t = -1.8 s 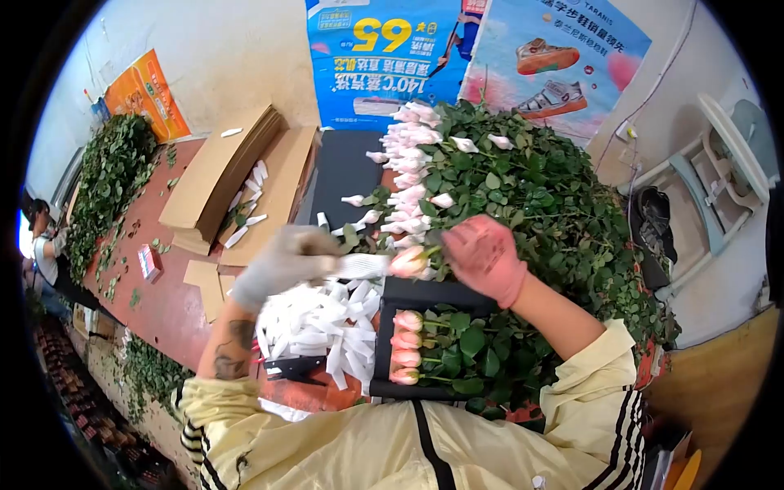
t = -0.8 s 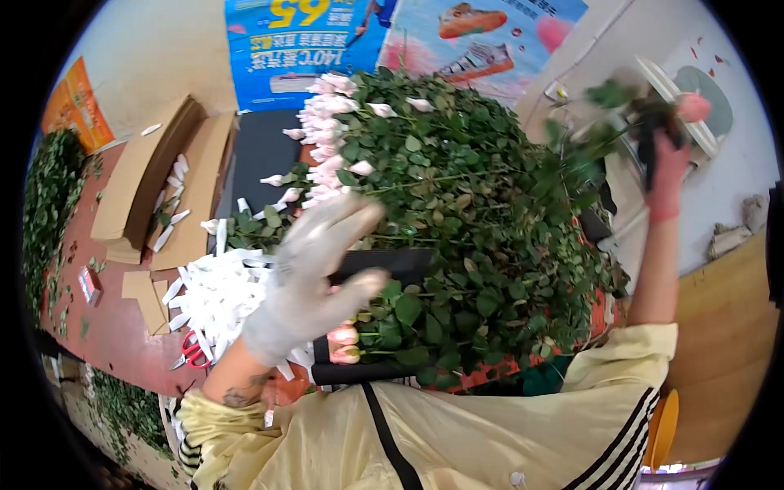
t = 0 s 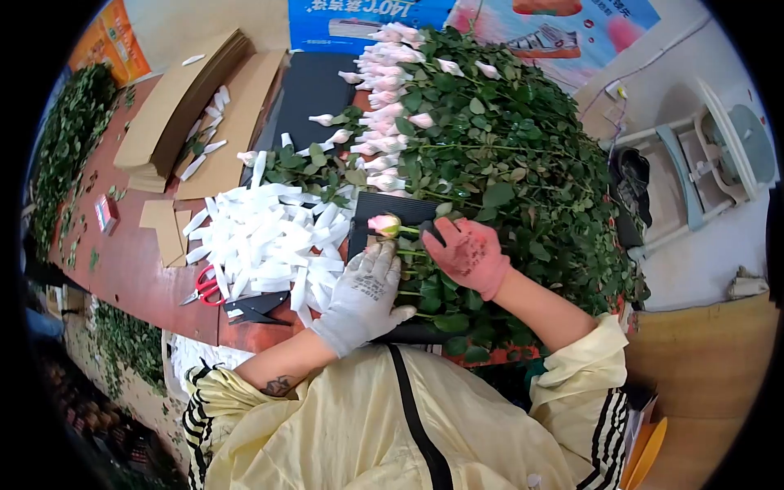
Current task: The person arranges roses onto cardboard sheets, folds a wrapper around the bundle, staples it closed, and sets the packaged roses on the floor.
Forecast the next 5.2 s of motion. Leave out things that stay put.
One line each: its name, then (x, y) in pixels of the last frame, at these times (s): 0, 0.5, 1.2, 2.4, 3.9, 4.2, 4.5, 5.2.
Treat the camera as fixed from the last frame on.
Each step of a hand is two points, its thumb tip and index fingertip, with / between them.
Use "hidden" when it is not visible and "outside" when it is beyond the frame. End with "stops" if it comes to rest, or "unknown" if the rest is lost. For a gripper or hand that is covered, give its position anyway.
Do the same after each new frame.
left hand: (409, 307)/(393, 257) (410, 308)/(393, 260) (410, 311)/(393, 264) (352, 295)/(350, 285) (402, 302)/(393, 261) (370, 268)/(377, 247) (370, 277)/(377, 264) (185, 255)/(163, 247)
right hand: (452, 233)/(451, 225) (426, 259)/(414, 244) (412, 253)/(398, 233) (415, 324)/(412, 298) (414, 254)/(398, 236) (419, 254)/(408, 237) (418, 301)/(414, 278) (454, 338)/(452, 300)

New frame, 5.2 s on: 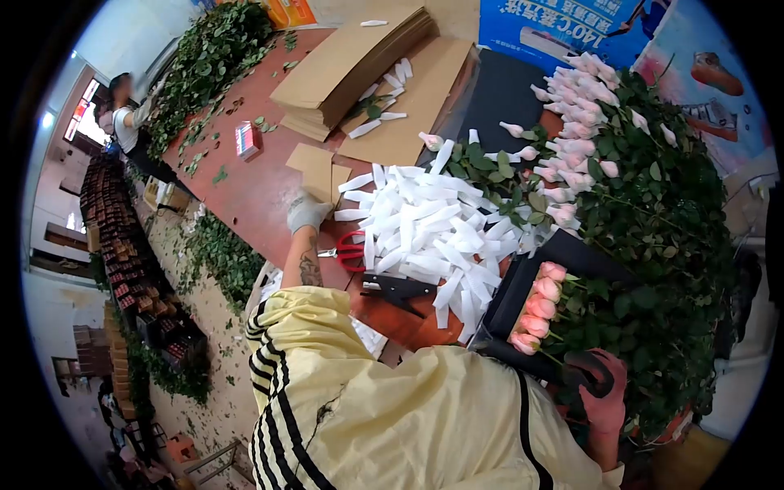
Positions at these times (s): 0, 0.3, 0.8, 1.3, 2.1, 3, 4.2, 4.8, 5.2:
small brown cardboard sheet: (316, 174) (308, 171) (574, 326) (561, 314) (548, 331) hidden hidden hidden hidden
rose bundle in black corrugated wrapper: (557, 312) (557, 312) (557, 312) (557, 312) (555, 330) (572, 331) (558, 312) (560, 314) (563, 318)
black plier stapler: (398, 290) (398, 290) (398, 290) (398, 290) (398, 290) (398, 290) (398, 290) (380, 303) (375, 318)
left hand: (335, 211)/(310, 194) (297, 191)/(291, 189) (516, 338)/(524, 299) (547, 346)/(565, 319) (540, 349)/(576, 301) (555, 313)/(559, 296) (508, 284)/(520, 272) (393, 333)/(362, 298) (369, 347)/(363, 311)
right hand: (578, 391)/(594, 359) (573, 397)/(582, 368) (593, 328)/(582, 330) (606, 297)/(622, 275) (592, 338)/(614, 319) (625, 407)/(621, 373) (549, 313)/(565, 300) (548, 317)/(568, 291) (549, 316)/(566, 289)

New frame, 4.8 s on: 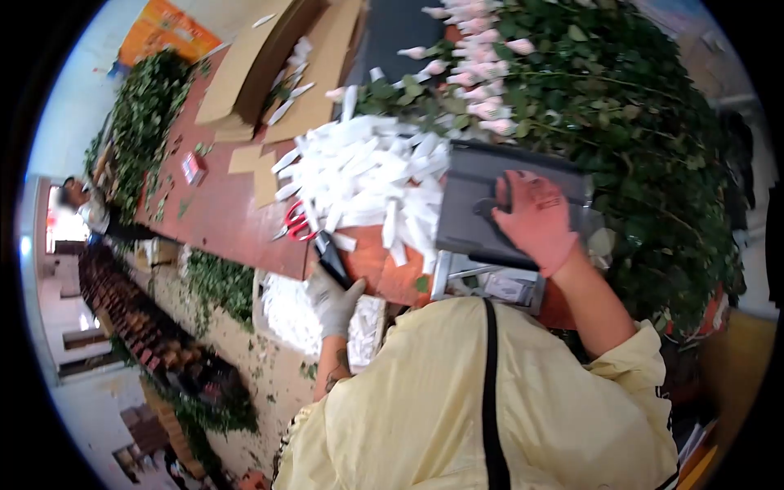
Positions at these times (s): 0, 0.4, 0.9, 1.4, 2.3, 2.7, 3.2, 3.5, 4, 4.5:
rose bundle in black corrugated wrapper: (512, 206) (515, 208) (517, 205) (516, 205) (517, 206) (519, 205) (570, 191) (527, 205) (521, 206) (519, 206)
black plier stapler: (331, 260) (320, 274) (369, 226) (393, 212) (435, 192) (431, 193) (570, 204) (662, 216) (630, 213) (623, 215)
left hand: (358, 287)/(316, 261) (327, 304)/(316, 272) (360, 270)/(357, 219) (366, 255)/(378, 202) (408, 221)/(425, 186) (417, 233)/(420, 216) (567, 258)/(551, 178) (561, 216)/(551, 195) (559, 198)/(543, 194) (556, 192)/(542, 189)
right hand: (497, 213)/(508, 177) (493, 210)/(505, 175) (491, 202)/(500, 163) (495, 191)/(501, 165) (491, 192)/(500, 162) (491, 192)/(499, 170) (518, 280)/(577, 205) (657, 278)/(663, 206) (646, 253)/(640, 219) (642, 249)/(630, 215)

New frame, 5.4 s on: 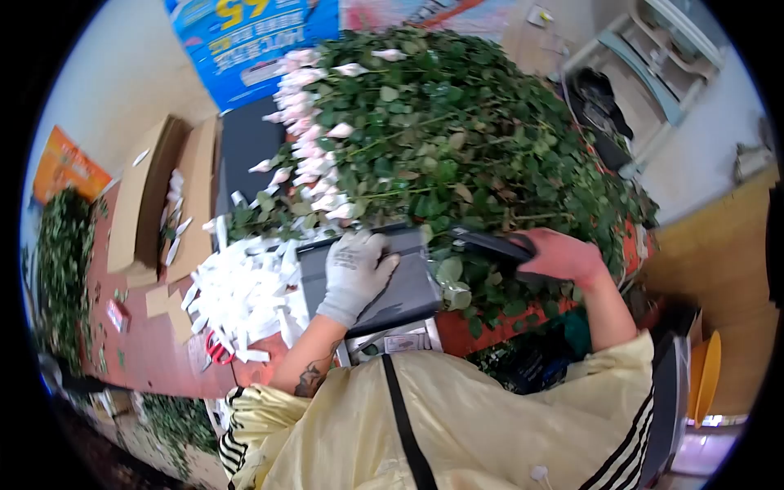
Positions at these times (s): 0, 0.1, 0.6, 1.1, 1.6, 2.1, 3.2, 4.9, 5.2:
rose bundle in black corrugated wrapper: (370, 279) (361, 281) (395, 295) (395, 295) (395, 295) (395, 295) (364, 286) (389, 289) (389, 289)
black plier stapler: (492, 246) (500, 246) (274, 366) hidden hidden hidden (222, 369) stops
left hand: (394, 258)/(384, 249) (401, 270)/(383, 233) (279, 376)/(272, 350) unknown
right hand: (518, 272)/(513, 245) (520, 282)/(512, 238) (414, 388)/(409, 349) unknown

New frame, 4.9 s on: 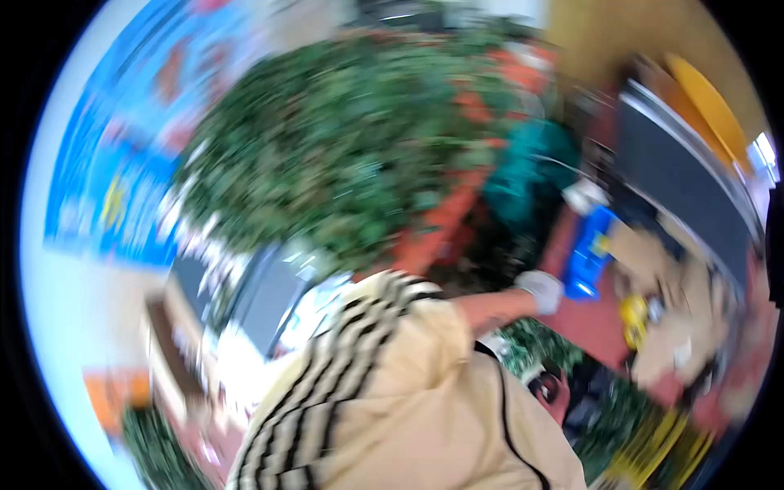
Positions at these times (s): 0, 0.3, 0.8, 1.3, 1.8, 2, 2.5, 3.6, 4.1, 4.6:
rose bundle in black corrugated wrapper: (267, 298) (267, 298) (258, 297) (265, 300) (271, 303) (275, 298) (256, 296) (270, 296) (242, 301) (264, 306)
left hand: (559, 298)/(550, 300) (369, 275)/(382, 271) (261, 231)/(274, 239) (263, 240)/(269, 239) (248, 348)/(260, 336) (268, 343)/(262, 327) (309, 291)/(301, 283) (311, 280)/(309, 281) (288, 309)/(275, 291) (269, 383)/(266, 369)
right hand: (535, 389)/(537, 384) (481, 362)/(474, 342) (305, 300)/(305, 285) (317, 301)/(318, 287) (314, 298)/(317, 287) (327, 292)/(326, 279) (304, 276)/(306, 269) (363, 297)/(362, 285) (348, 297)/(356, 283) (261, 348)/(262, 347)

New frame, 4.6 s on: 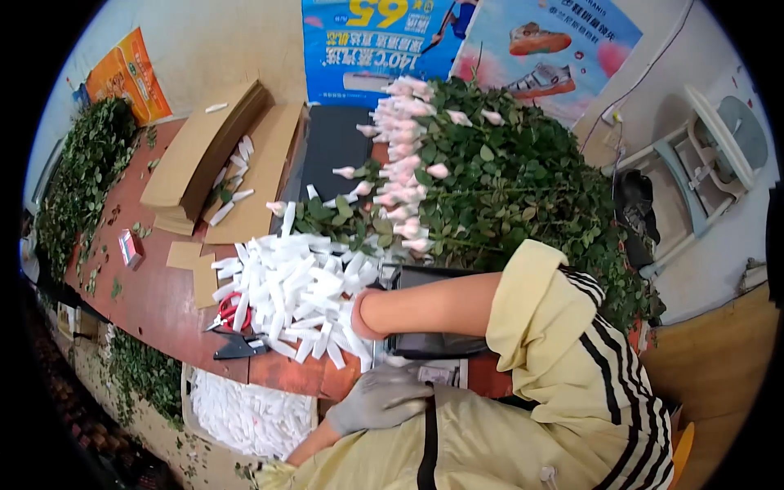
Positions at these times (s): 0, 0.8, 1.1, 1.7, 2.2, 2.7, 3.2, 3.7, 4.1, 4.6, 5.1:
rose bundle in black corrugated wrapper: (435, 312) (485, 316) (591, 317) hidden outside hidden outside outside outside outside outside
left hand: (422, 406)/(428, 389) (398, 288)/(430, 294) (487, 324)/(501, 294) unknown
right hand: (374, 324)/(370, 321) (507, 371)/(533, 342) (611, 378)/(642, 348) unknown

